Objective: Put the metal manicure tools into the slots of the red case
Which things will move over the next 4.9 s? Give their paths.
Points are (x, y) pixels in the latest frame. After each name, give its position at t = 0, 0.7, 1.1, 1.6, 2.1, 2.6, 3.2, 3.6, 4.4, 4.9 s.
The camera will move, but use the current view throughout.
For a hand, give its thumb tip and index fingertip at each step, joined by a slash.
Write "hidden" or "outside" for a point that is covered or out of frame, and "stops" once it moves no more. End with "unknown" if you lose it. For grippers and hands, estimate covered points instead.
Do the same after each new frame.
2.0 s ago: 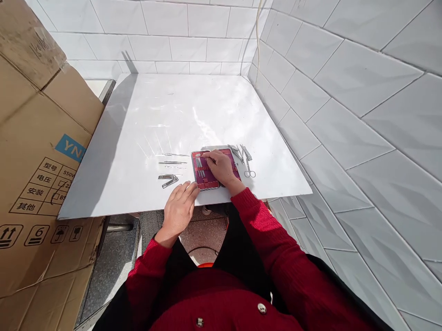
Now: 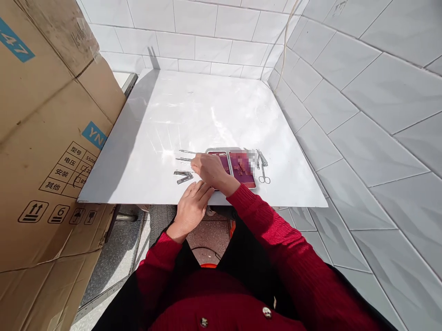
small shiny metal manicure pick: (191, 165) (210, 156) (221, 151) (218, 152) (214, 155) (213, 160) hidden hidden (213, 163) (213, 163)
thin shiny metal manicure stick: (192, 170) (192, 170) (192, 170) (192, 170) (192, 170) (192, 170) (192, 170) (191, 170) (223, 152) (219, 154)
right hand: (194, 165)/(195, 171) (204, 161)/(200, 162) (223, 158)/(217, 146) (220, 156)/(215, 146) (219, 155)/(213, 150) (222, 155)/(212, 155) (210, 160)/(207, 163) (193, 169)/(191, 173) (224, 160)/(220, 145) (221, 159)/(216, 148)

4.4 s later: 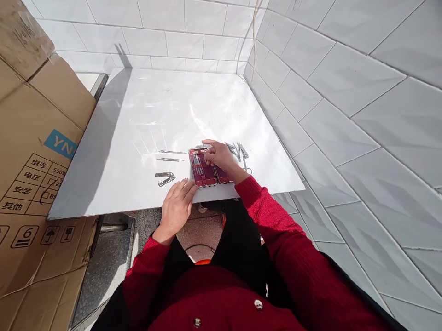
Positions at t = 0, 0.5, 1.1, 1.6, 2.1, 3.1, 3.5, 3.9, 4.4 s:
thin shiny metal manicure stick: (204, 150) (200, 152) (200, 160) (202, 164) stops
right hand: (206, 158)/(201, 143) (204, 157)/(197, 147) (206, 160)/(201, 160) (207, 174)/(207, 173) (206, 174)/(205, 174) (209, 172)/(208, 173) stops

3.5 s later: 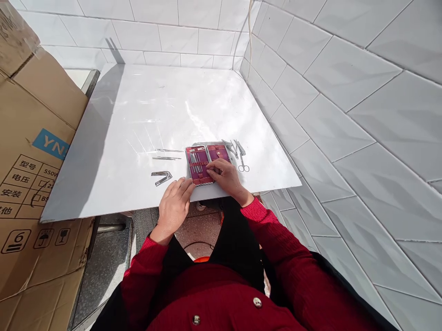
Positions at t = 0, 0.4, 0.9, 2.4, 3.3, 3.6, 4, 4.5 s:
slim steel cuticle pusher: (164, 158) (164, 158) (164, 158) (162, 161) (192, 151) (201, 149) (199, 152) (196, 157)
right hand: (208, 170)/(206, 170) (208, 169)/(206, 170) (208, 170)/(205, 170) (168, 158)/(170, 162) (193, 154)/(186, 142) (201, 151)/(196, 145) (201, 153)/(195, 142) (204, 149)/(196, 148)

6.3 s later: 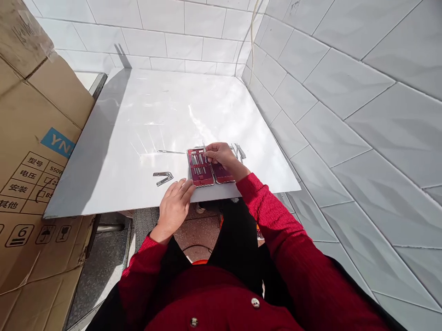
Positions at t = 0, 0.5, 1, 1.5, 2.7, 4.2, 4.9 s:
slim steel manicure pick: (204, 148) (207, 150) (211, 150) (209, 152) (207, 149) (202, 158) hidden
right hand: (201, 154)/(205, 154) (203, 153)/(207, 151) (203, 151)/(207, 152) (201, 151)/(206, 157) (203, 146)/(206, 151) (206, 150)/(198, 150) (189, 153)/(189, 158)

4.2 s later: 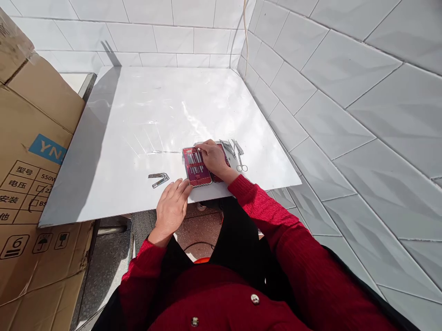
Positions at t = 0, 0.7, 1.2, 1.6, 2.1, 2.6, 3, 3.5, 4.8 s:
pointed flat steel nail file: (167, 152) (167, 152) (167, 152) (164, 153) (202, 147) (200, 148) (199, 149) (201, 152) (201, 159)
right hand: (201, 148)/(193, 148) (184, 153)/(185, 157) unknown

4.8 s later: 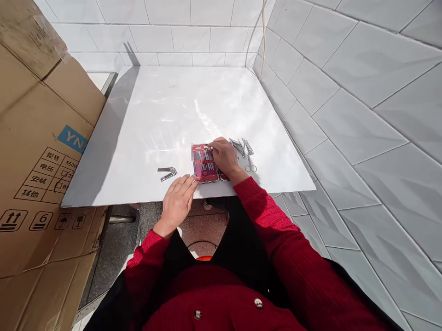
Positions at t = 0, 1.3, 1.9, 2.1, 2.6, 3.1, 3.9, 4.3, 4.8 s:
steel nail clipper: (168, 176) (167, 178) (205, 169) (210, 173) (204, 176) (202, 180) hidden hidden (203, 179)
steel nail clipper: (166, 169) (166, 169) (166, 169) (166, 169) (166, 169) (166, 169) (166, 169) (169, 168) (209, 167)
left hand: (190, 192)/(200, 182) (191, 193)/(196, 193) (191, 192)/(200, 182) (191, 192)/(200, 182) (191, 192)/(201, 182) (191, 192)/(201, 182) (192, 192)/(200, 186) (193, 192)/(200, 185) (190, 192)/(201, 180)
right hand: (214, 147)/(206, 147) (171, 176)/(169, 180) (207, 167)/(206, 167) (218, 174)/(216, 173) (209, 178)/(208, 178) (203, 179)/(202, 184) (172, 168)/(173, 170) (178, 168)/(176, 168) (219, 170)/(216, 169)

